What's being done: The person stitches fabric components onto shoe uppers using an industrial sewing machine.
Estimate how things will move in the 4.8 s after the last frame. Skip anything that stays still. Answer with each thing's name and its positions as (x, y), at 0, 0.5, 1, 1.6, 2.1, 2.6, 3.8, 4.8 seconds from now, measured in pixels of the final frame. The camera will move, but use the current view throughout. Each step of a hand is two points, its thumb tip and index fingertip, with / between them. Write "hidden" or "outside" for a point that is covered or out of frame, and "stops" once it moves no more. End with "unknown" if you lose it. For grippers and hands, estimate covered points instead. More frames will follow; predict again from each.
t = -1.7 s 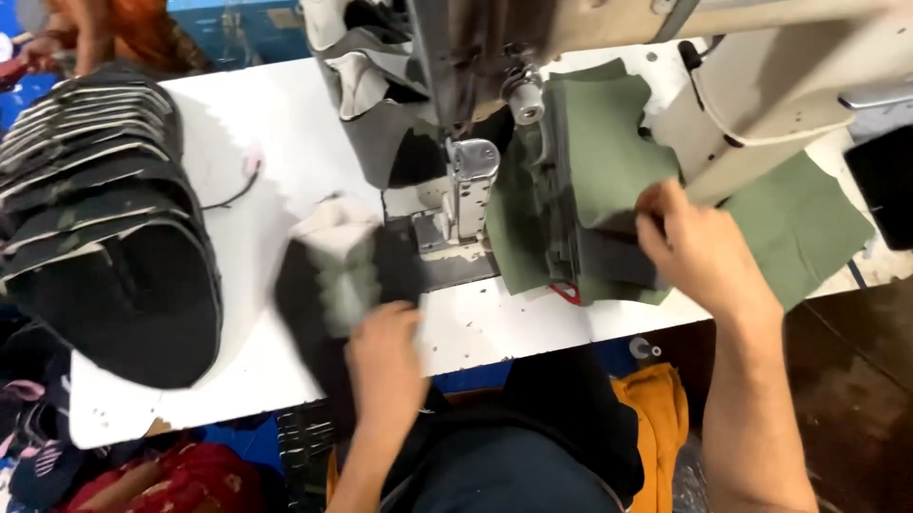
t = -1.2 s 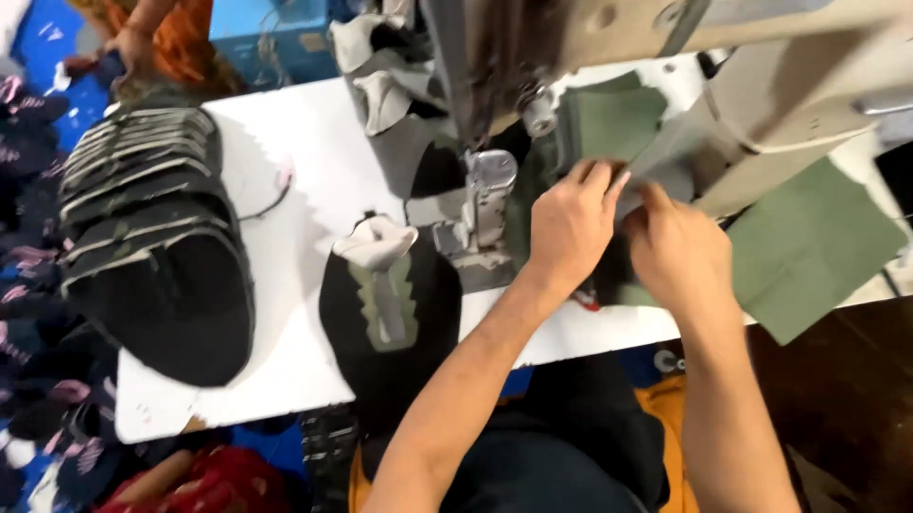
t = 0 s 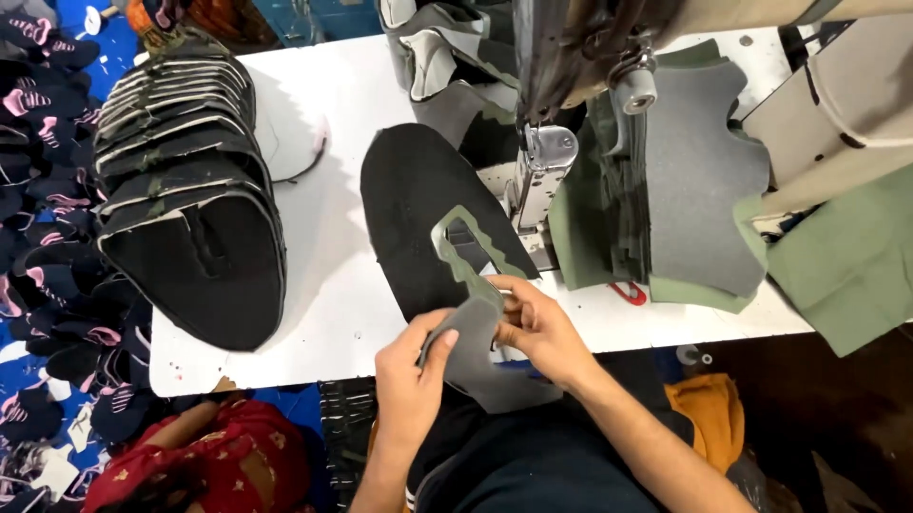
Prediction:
black shoe upper with green trim: (435, 228) (428, 230) (439, 219) (485, 64) (484, 76) (484, 73) (418, 144) (441, 148)
grey and green lining piece: (488, 356) (485, 358) (482, 343) (492, 235) (474, 241) (473, 240) (507, 259) (519, 215)
left hand: (453, 327)/(452, 312) (454, 326)/(444, 305) (457, 312)/(405, 274) (499, 159)/(493, 100) (490, 175)/(490, 151) (488, 165)/(482, 143) (516, 196)/(487, 172) (532, 224)/(511, 171)
right hand: (491, 331)/(480, 285) (483, 322)/(470, 290) (496, 288)/(481, 285) (549, 148)/(564, 108) unknown

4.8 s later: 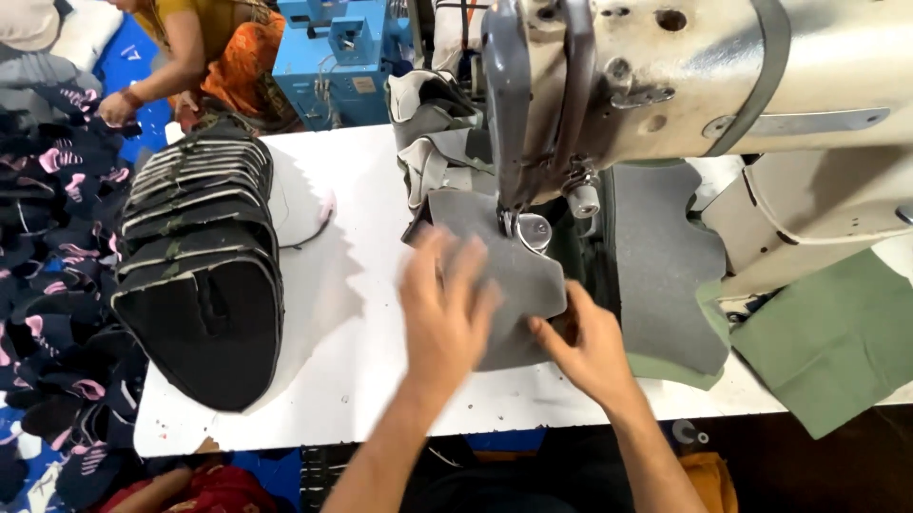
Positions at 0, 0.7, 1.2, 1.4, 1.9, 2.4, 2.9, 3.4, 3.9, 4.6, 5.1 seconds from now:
black shoe upper with green trim: (422, 225) (515, 295) (509, 319) (485, 293) (444, 250) (399, 298) (408, 311) (395, 300) (390, 308) (550, 357) (525, 347)
grey and green lining piece: (496, 278) (476, 241) (496, 241) (492, 218) (473, 201) (464, 254) (473, 243) (468, 235) (465, 253) (500, 279) (500, 248)
left hand: (498, 290)/(479, 247) (503, 287)/(490, 265) (497, 305)/(522, 276) (463, 270)/(498, 246) (448, 216)/(477, 202) (457, 293)/(479, 265) (471, 272)/(492, 247) (468, 263)/(488, 235) (459, 306)/(462, 262) (544, 322)/(544, 296) (531, 289)/(529, 260)
right hand: (534, 318)/(550, 290) (533, 282)/(533, 310) (528, 288)/(523, 309) (511, 269)/(496, 283) (492, 229)/(469, 248) (506, 254)/(498, 286) (493, 293)/(500, 289) (477, 264)/(471, 247) (471, 295)/(470, 267) (549, 299)/(566, 278) (525, 273)/(539, 259)

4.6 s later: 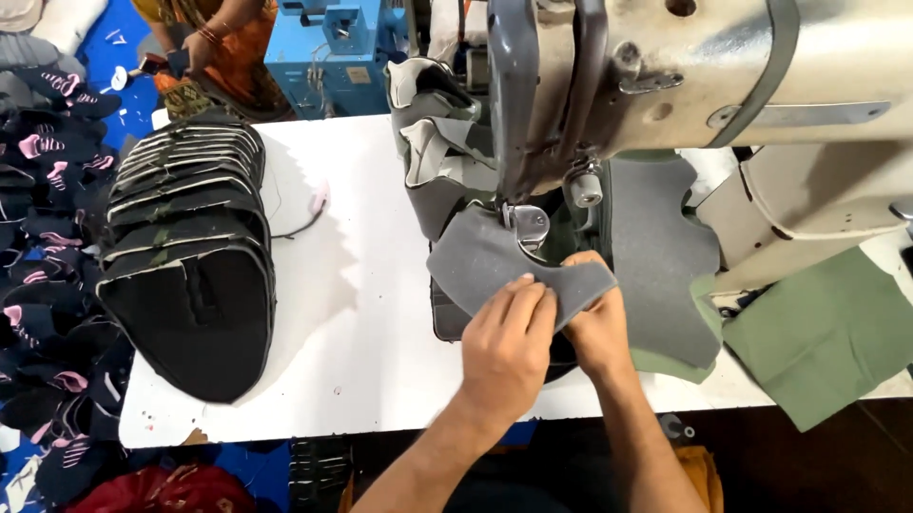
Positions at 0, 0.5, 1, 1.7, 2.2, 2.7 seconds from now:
black shoe upper with green trim: (549, 349) (523, 340) (510, 283) (435, 255) (425, 285) (491, 343)
grey and green lining piece: (502, 271) (501, 241) (485, 224) (474, 191) (462, 177) (447, 208)
left hand: (546, 313)/(547, 288) (533, 281)/(533, 252) (517, 253)/(513, 228) (506, 245)/(504, 227) (495, 222)/(493, 212) (496, 245)/(494, 236)
right hand: (549, 293)/(566, 272) (526, 267)/(540, 252) (523, 274)/(514, 261) (495, 263)/(481, 265) (485, 241)/(467, 252) (501, 260)/(488, 266)

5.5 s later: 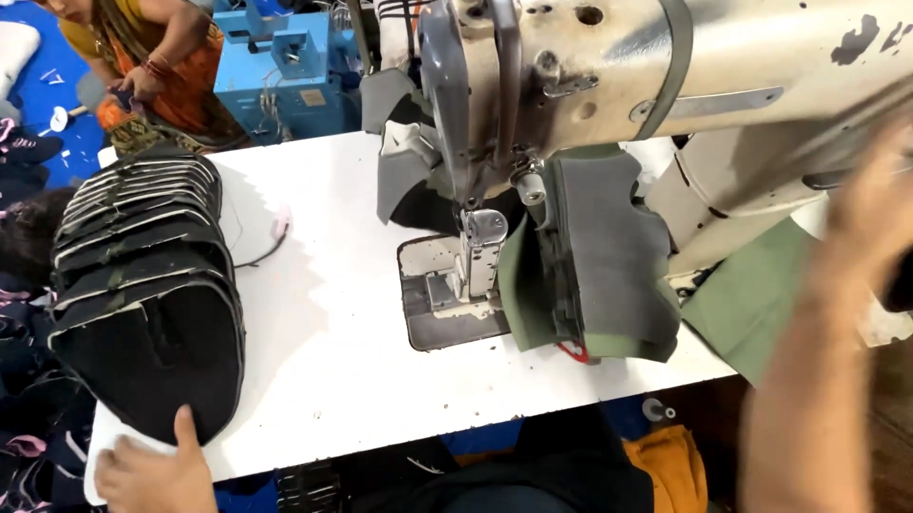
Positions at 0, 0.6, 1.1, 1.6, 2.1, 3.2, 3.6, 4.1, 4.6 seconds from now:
black shoe upper with green trim: (154, 356) (187, 373) (377, 324) (337, 351) (385, 288) (399, 221) (417, 171) (414, 153) (414, 153)
grey and green lining piece: (616, 249) (596, 239) (453, 439) (436, 413) (403, 385) (433, 340) (431, 301) stops
left hand: (185, 422)/(126, 454) (258, 415)/(235, 426) (387, 394)/(403, 392) (408, 405)/(405, 398) (387, 384)/(382, 373) (416, 316)/(399, 278) (418, 245)/(410, 199) (422, 250)/(418, 215) (420, 243)/(421, 219)
right hand: (822, 177)/(856, 141) (605, 234)/(603, 215) (429, 420)/(411, 403) (435, 347)/(413, 326) (426, 368)/(419, 340) (454, 294)/(459, 269) (465, 232)/(480, 200) (755, 181)/(721, 170) (859, 110)/(816, 79)

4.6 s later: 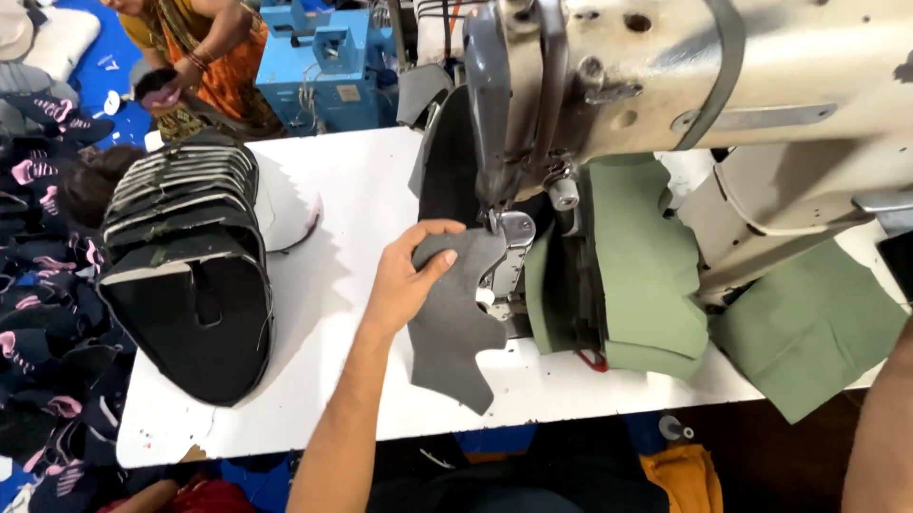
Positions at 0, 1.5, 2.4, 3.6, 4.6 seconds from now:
black shoe upper with green trim: (452, 168) (420, 273) (417, 230) (490, 322) (447, 277)
grey and green lining piece: (456, 313) (505, 341) (471, 259) (482, 244) (462, 216)
left hand: (452, 257)/(455, 234) (478, 299)/(463, 267) (513, 370)/(508, 303) (484, 299)/(506, 279) (442, 244)/(463, 227)
right hand: outside/(873, 125) (549, 319)/(547, 319) (523, 342)/(525, 293) (507, 297)/(498, 318) (487, 252)/(465, 271)

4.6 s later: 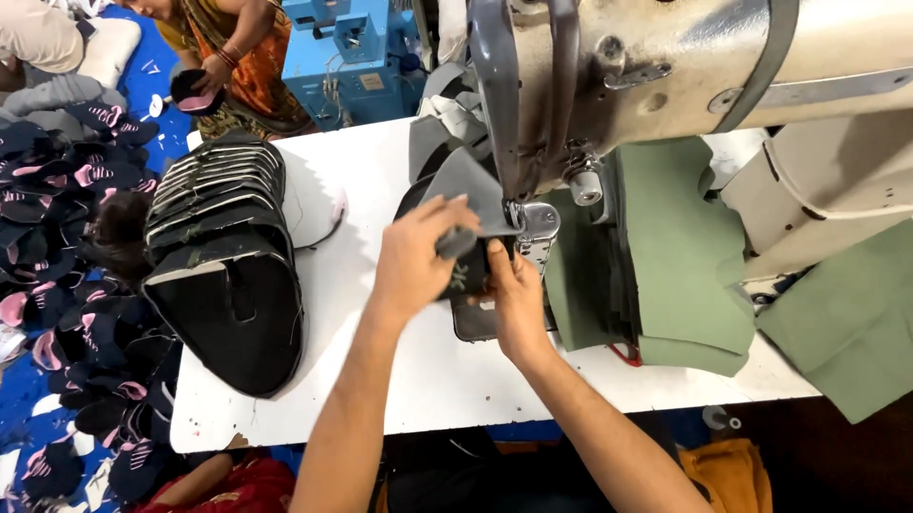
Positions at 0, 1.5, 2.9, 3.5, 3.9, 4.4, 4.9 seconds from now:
black shoe upper with green trim: (459, 271) (401, 239) (390, 279) (402, 281) (409, 259) (403, 279) (419, 307)
grey and green lining piece: (471, 207) (460, 230) (460, 257) (470, 252) (468, 219) (465, 244) (480, 282)
left hand: (449, 239)/(469, 221) (459, 281)/(460, 226) (472, 318)/(478, 288) (490, 311)/(504, 284) (459, 261)/(479, 244) (489, 300)/(477, 266) (496, 341)/(505, 313)
right hand: (501, 243)/(479, 263) (904, 212)/(897, 199) (495, 330)/(503, 313) (511, 313)/(501, 293) (478, 275)/(472, 269) (497, 301)/(497, 294) (539, 329)/(535, 308)

